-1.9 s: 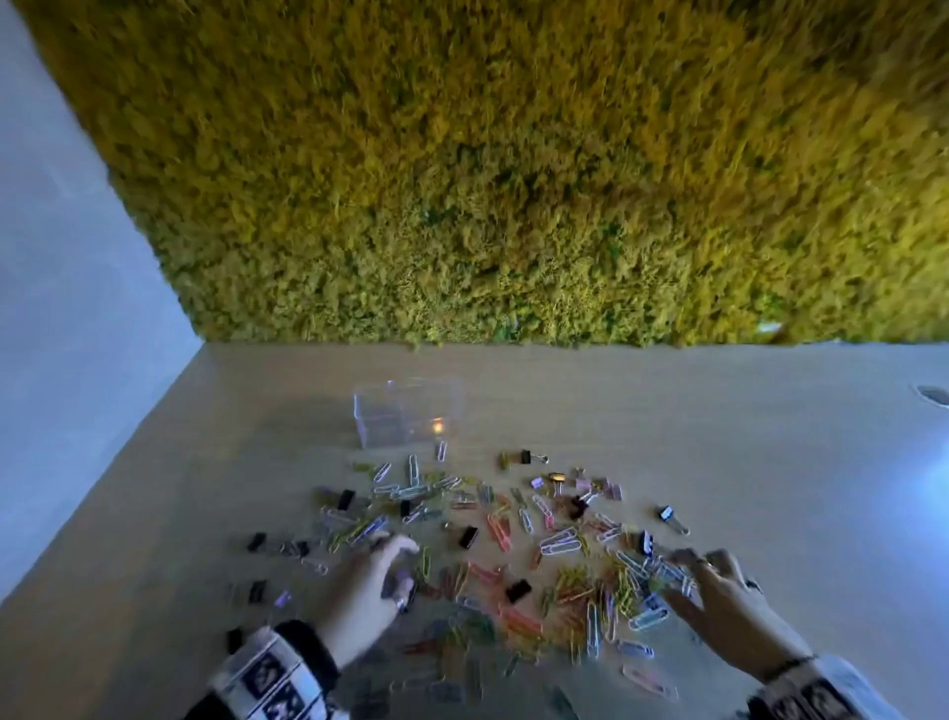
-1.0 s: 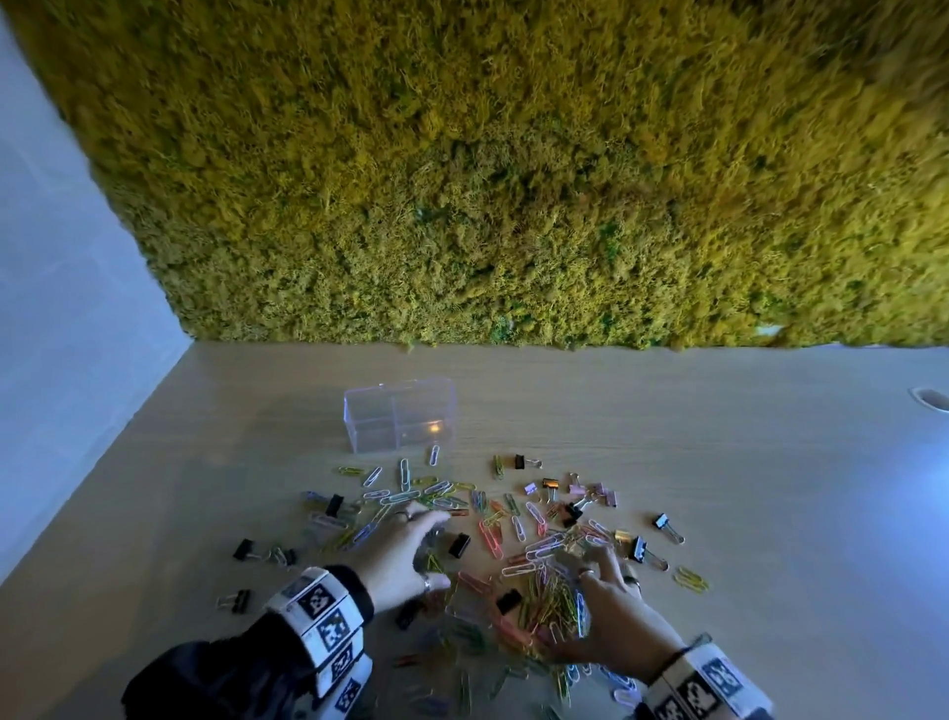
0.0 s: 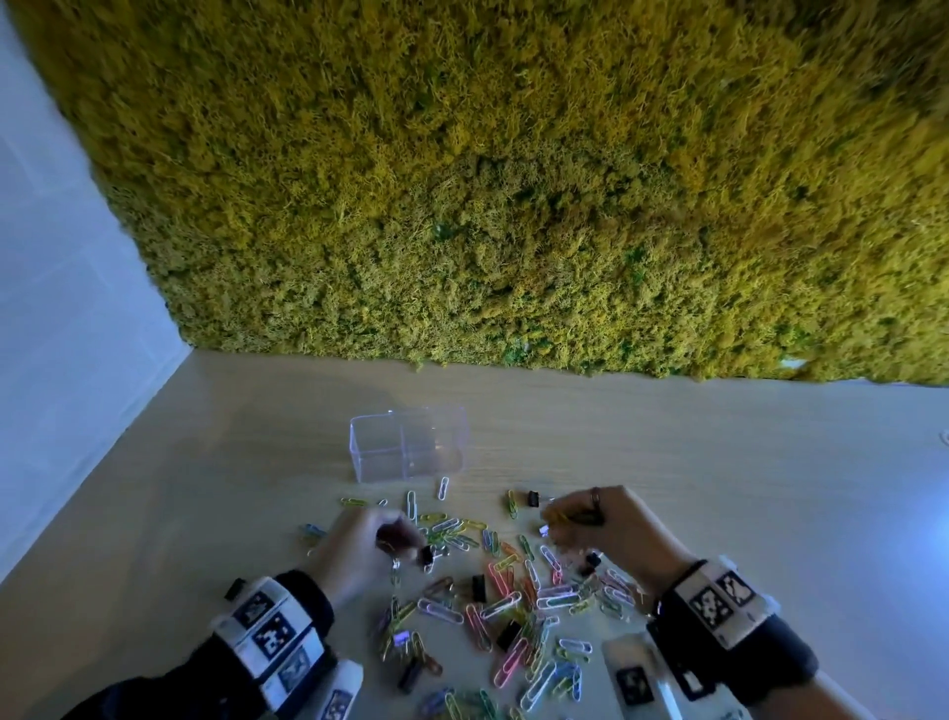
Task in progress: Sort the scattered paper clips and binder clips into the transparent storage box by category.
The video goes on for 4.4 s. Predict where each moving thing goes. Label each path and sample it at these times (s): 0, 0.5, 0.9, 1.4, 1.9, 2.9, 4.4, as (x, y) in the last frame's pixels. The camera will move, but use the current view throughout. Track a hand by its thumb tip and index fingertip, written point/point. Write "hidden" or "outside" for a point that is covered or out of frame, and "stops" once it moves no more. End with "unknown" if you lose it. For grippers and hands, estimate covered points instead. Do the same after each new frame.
pile of colored paper clips and binder clips: (489, 609) (489, 609) (489, 609) (489, 609) (489, 609) (489, 609) (479, 586)
left hand: (411, 555)/(423, 553) (429, 375)/(431, 366) (403, 433)/(394, 372) (374, 462)/(386, 401) (283, 591)/(262, 530) outside (443, 572)/(451, 577)
right hand: (549, 541)/(541, 526) (457, 389)/(455, 368) (435, 412)/(421, 398) (433, 406)/(432, 398) (595, 531)/(601, 510) outside (558, 606)/(537, 600)

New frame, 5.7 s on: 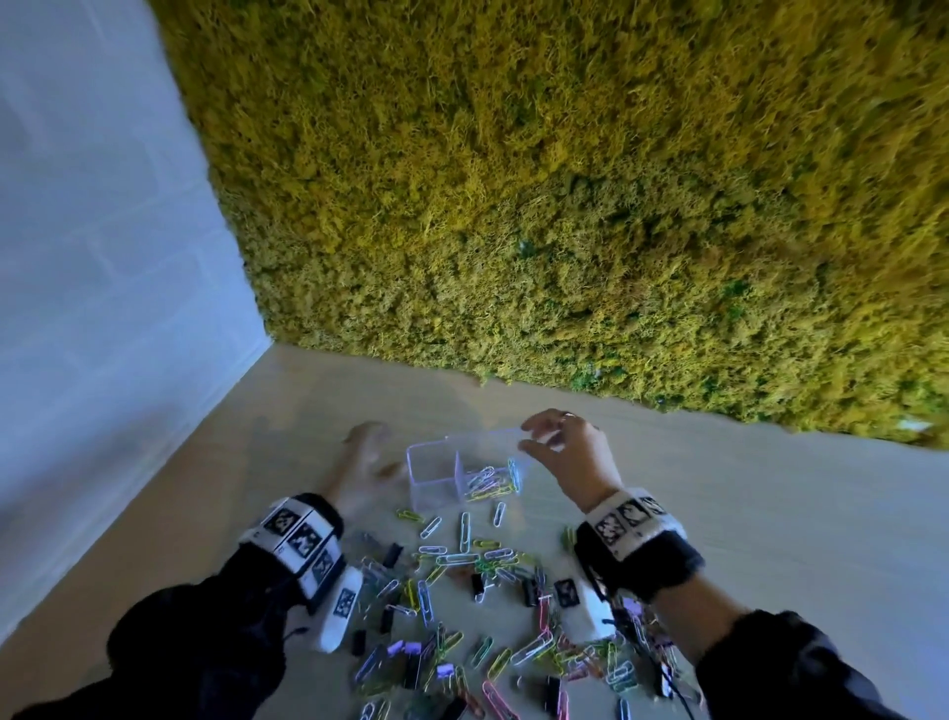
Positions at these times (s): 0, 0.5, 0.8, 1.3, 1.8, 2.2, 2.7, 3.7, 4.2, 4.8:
pile of colored paper clips and binder clips: (489, 626) (480, 640) (472, 641) (479, 646) (489, 646) (520, 637) (520, 637) (491, 657) (495, 656) (522, 636)
left hand: (403, 462)/(388, 426) (436, 581)/(443, 531) (419, 557)/(433, 524) (441, 647)/(467, 565) (442, 585)/(445, 578) (454, 485)/(479, 483) (482, 459)/(501, 430) (397, 580)/(430, 549) (415, 584)/(428, 578) (510, 439)/(512, 435)
right hand: (524, 440)/(522, 431) (499, 547)/(490, 530) (497, 548)/(493, 537) (498, 656)/(486, 571) (508, 575)/(509, 561) (512, 437)/(507, 427) (596, 476)/(583, 475) (555, 695)/(556, 599) (568, 614)/(548, 614) (592, 480)/(592, 472)

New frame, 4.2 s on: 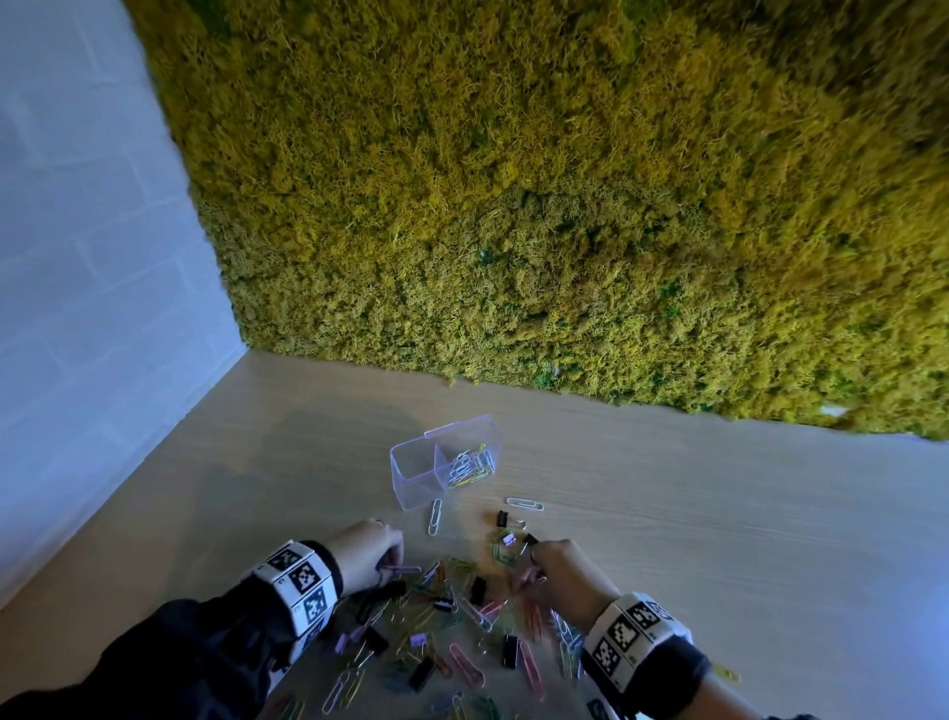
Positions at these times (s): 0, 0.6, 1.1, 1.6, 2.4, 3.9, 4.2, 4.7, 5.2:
pile of colored paper clips and binder clips: (460, 616) (482, 590) (482, 590) (482, 590) (478, 606) (461, 607) (461, 607) (469, 619) (470, 620)
left hand: (388, 562)/(400, 558) (473, 423)/(475, 421) (426, 472)/(443, 422) (452, 527)/(450, 499) (454, 591)/(472, 541) (445, 453)/(442, 409) (412, 455)/(421, 404) (399, 594)/(397, 551) (353, 702)/(343, 645)
right hand: (528, 581)/(510, 584) (546, 458)/(546, 450) (464, 436)/(460, 432) (498, 485)/(508, 489) (486, 592)/(482, 545) (477, 412)/(475, 405) (481, 420)/(479, 420) (525, 558)/(543, 562) outside

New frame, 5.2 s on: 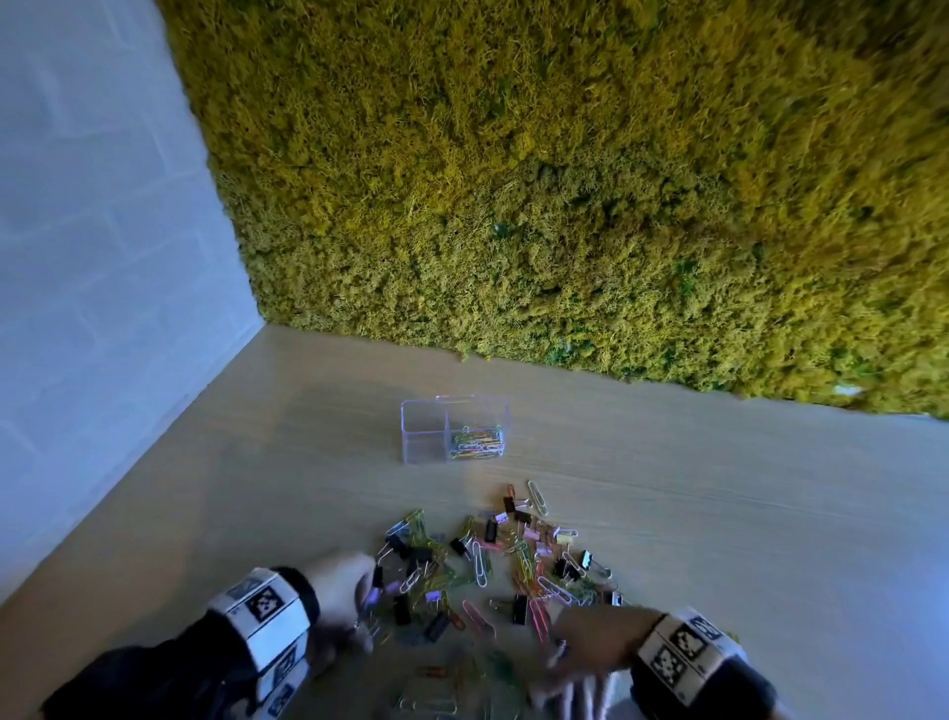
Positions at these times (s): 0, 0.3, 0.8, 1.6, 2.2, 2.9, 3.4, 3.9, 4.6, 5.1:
left hand: (372, 650)/(361, 598) (414, 653)/(394, 642) (434, 638)/(439, 608) (463, 553)/(465, 552) (483, 387)/(483, 385) (447, 447)/(466, 391) (382, 481)/(383, 454) (384, 530)/(380, 508) (442, 690)/(442, 692) (372, 643)/(358, 602)
right hand: (531, 678)/(543, 676) (536, 679)/(551, 698) (484, 675)/(481, 614) (518, 607)/(507, 593) (519, 448)/(519, 444) (491, 391)/(488, 394) (674, 541)/(672, 545) (716, 577)/(735, 590) (544, 685)/(538, 718) (614, 601)/(633, 576)

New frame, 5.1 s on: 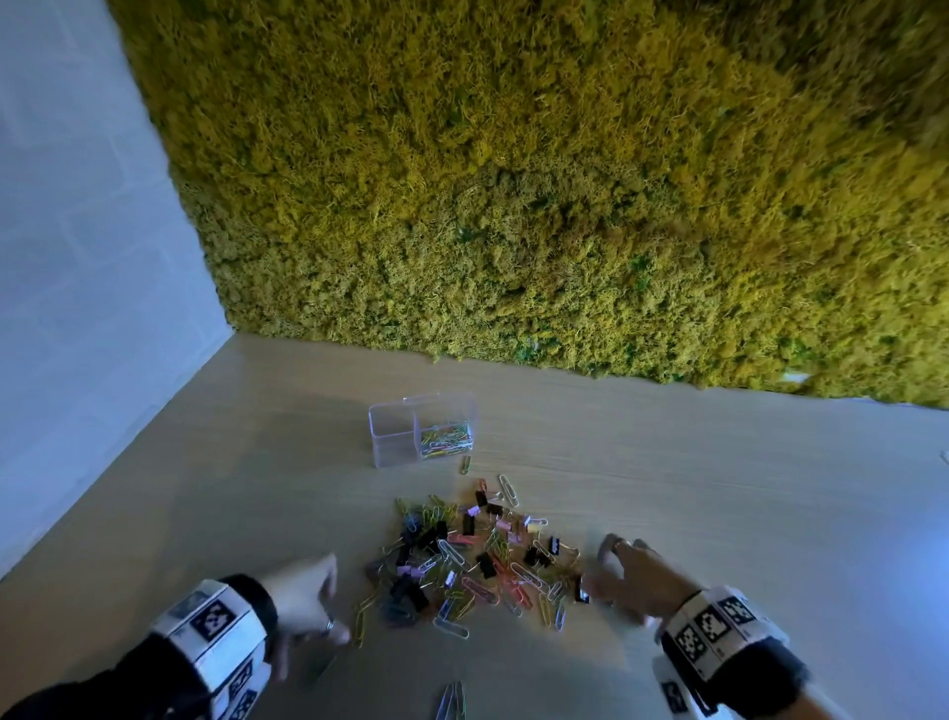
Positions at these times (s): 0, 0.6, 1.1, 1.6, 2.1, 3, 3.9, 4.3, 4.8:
left hand: (348, 638)/(333, 599) (409, 593)/(402, 584) (444, 541)/(454, 503) (446, 530)/(455, 517) (440, 509)/(442, 479) (444, 386)/(448, 371) (372, 448)/(387, 433) (421, 518)/(422, 500) (452, 570)/(471, 512)
right hand: (582, 583)/(600, 559) (465, 652)/(449, 651) (475, 586)/(493, 549) (495, 564)/(495, 548) (516, 538)/(512, 545) (482, 403)/(479, 391) (537, 430)/(542, 440) (531, 502)/(530, 500) (513, 601)/(510, 572)

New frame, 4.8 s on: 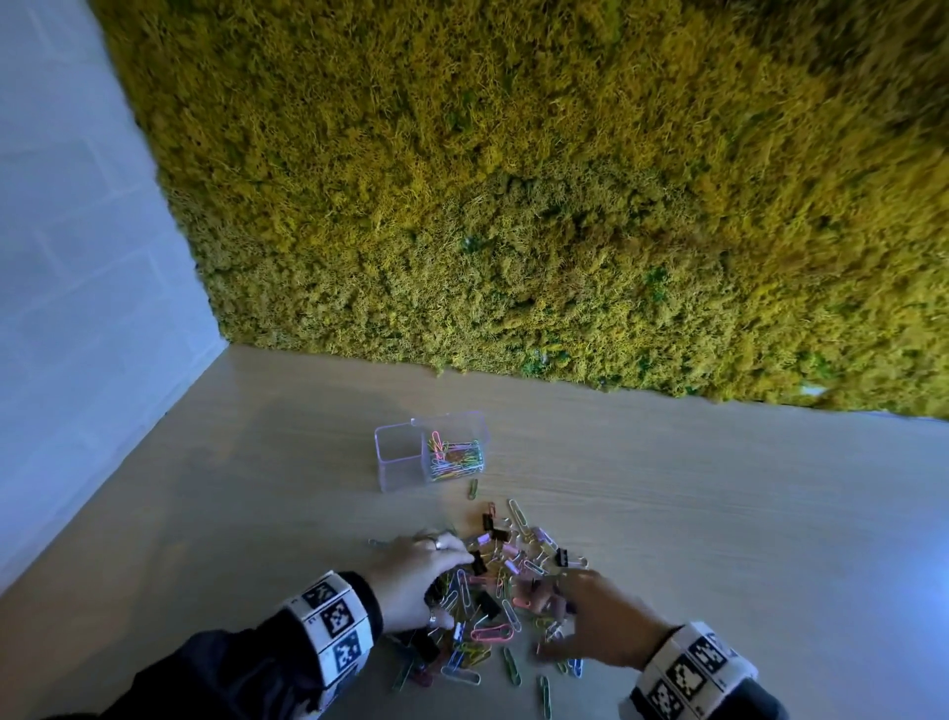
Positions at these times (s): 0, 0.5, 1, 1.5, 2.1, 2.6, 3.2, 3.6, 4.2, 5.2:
left hand: (461, 611)/(480, 545) (464, 594)/(472, 555) (453, 565)/(453, 565) (436, 540)/(452, 553) (435, 417)/(450, 403) (397, 564)/(394, 531) (453, 632)/(465, 542) (451, 592)/(452, 510) (456, 607)/(449, 544) (455, 468)/(454, 460)
right hand: (531, 656)/(525, 615) (506, 694)/(511, 572) (509, 627)/(510, 613) (532, 536)/(529, 552) (463, 417)/(461, 415) (556, 534)/(568, 516) (537, 710)/(498, 593) (522, 668)/(518, 601) (511, 692)/(511, 608) (543, 589)/(537, 595)

